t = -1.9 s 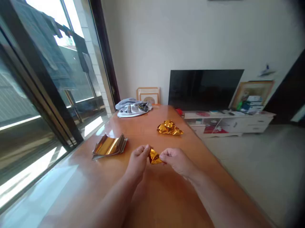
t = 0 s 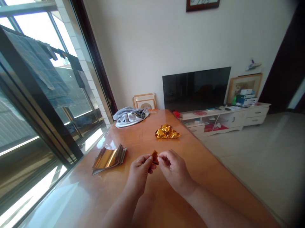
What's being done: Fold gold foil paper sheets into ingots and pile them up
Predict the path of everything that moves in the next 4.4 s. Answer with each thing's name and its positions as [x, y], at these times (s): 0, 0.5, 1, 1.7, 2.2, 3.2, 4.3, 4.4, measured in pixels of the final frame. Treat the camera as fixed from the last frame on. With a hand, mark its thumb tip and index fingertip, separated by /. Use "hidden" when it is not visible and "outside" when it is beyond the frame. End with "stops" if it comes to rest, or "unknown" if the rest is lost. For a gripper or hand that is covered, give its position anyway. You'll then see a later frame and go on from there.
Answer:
folded gold foil paper: [155, 158] [158, 155] [158, 156] [159, 158] [158, 167] [160, 173] [162, 180] [163, 181]
left hand: [154, 158]/[156, 158] [158, 159]/[158, 156] [159, 160]/[159, 156] [156, 158]/[158, 159] [157, 162]/[159, 167] [154, 160]/[156, 162] [157, 169]/[158, 167] [157, 169]/[158, 168]
right hand: [162, 159]/[160, 161] [163, 157]/[161, 157] [163, 156]/[161, 158] [165, 153]/[163, 154] [165, 157]/[160, 155] [160, 167]/[161, 168] [161, 171]/[161, 171] [162, 171]/[162, 171]

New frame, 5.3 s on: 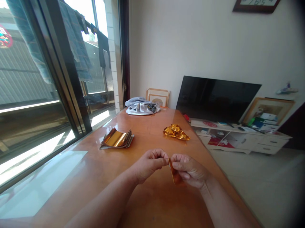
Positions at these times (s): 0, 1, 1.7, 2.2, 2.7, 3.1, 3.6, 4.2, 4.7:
folded gold foil paper: [175, 174] [175, 173] [175, 174] [171, 170] [171, 168] [170, 165] [164, 152] stops
left hand: [169, 163]/[169, 163] [167, 163]/[167, 164] [167, 163]/[166, 165] [166, 157]/[166, 164] [166, 154]/[166, 162] [167, 154]/[165, 158] [161, 144]/[158, 149] [158, 145]/[157, 147] [157, 143]/[156, 145]
right hand: [174, 166]/[173, 166] [172, 165]/[174, 168] [172, 164]/[174, 167] [168, 161]/[172, 165] [168, 159]/[171, 163] [169, 158]/[169, 160] [173, 154]/[172, 158] [172, 156]/[175, 163] [172, 155]/[174, 160]

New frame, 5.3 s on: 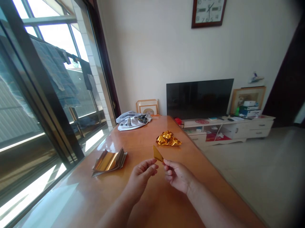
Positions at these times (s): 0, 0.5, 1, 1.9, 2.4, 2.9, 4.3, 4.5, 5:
folded gold foil paper: [158, 155] [157, 158] [150, 160] [155, 171] [157, 160] [153, 164] [154, 164] [155, 163] [151, 164]
left hand: [157, 167]/[158, 161] [155, 166]/[156, 163] [150, 162]/[150, 170] [153, 169]/[155, 171] [156, 165]/[160, 163] [158, 168]/[158, 168] [156, 169]/[155, 168] [154, 165]/[156, 166] [154, 164]/[154, 166]
right hand: [165, 161]/[165, 163] [163, 164]/[163, 167] [158, 166]/[157, 172] [162, 164]/[159, 159] [166, 159]/[165, 163] [163, 161]/[160, 166] [161, 166]/[161, 167] [162, 166]/[161, 167] [160, 170]/[156, 168]

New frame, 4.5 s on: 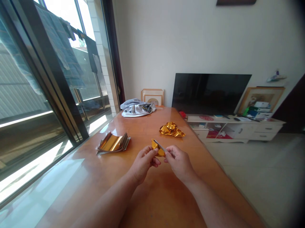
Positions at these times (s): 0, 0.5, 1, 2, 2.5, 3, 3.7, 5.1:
left hand: [159, 151]/[159, 152] [158, 149]/[157, 152] [158, 149]/[157, 152] [154, 146]/[153, 153] [153, 148]/[154, 148] [156, 148]/[154, 148] [157, 153]/[155, 148] [159, 152]/[157, 151]

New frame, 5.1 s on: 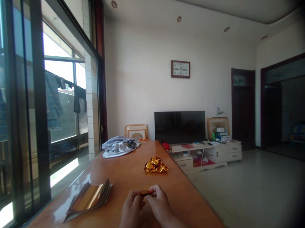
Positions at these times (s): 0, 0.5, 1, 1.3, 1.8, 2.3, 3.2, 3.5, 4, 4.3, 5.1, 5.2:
left hand: [144, 195]/[143, 195] [142, 195]/[142, 194] [144, 195]/[143, 194] [144, 195]/[143, 193] [143, 194]/[141, 191] [143, 194]/[142, 189] [143, 196]/[142, 189] [143, 197]/[143, 189] [143, 197]/[144, 189] stops
right hand: [149, 198]/[149, 193] [148, 197]/[150, 192] [150, 195]/[152, 189] [151, 192]/[150, 187] [151, 193]/[149, 186] [152, 193]/[149, 188] [152, 192]/[150, 187] [152, 193]/[150, 186] [151, 192]/[152, 190] [152, 193]/[151, 192] [151, 193]/[148, 191] [151, 193]/[147, 190]

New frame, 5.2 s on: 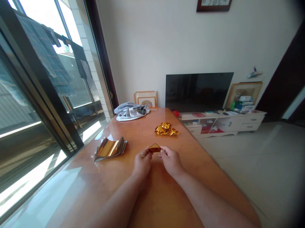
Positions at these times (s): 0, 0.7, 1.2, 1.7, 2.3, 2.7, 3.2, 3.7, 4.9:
left hand: [153, 155]/[155, 148] [154, 153]/[156, 148] [154, 154]/[152, 145] [156, 152]/[156, 146] [158, 152]/[156, 145] [159, 152]/[159, 146] [153, 148]/[154, 148] [151, 147]/[154, 152] [136, 143]/[140, 146]
right hand: [162, 151]/[157, 147] [162, 150]/[159, 147] [162, 150]/[159, 146] [164, 148]/[160, 146] [163, 152]/[160, 146] [162, 156]/[163, 144] [163, 150]/[164, 142] [164, 146]/[161, 146] [163, 148]/[163, 149]

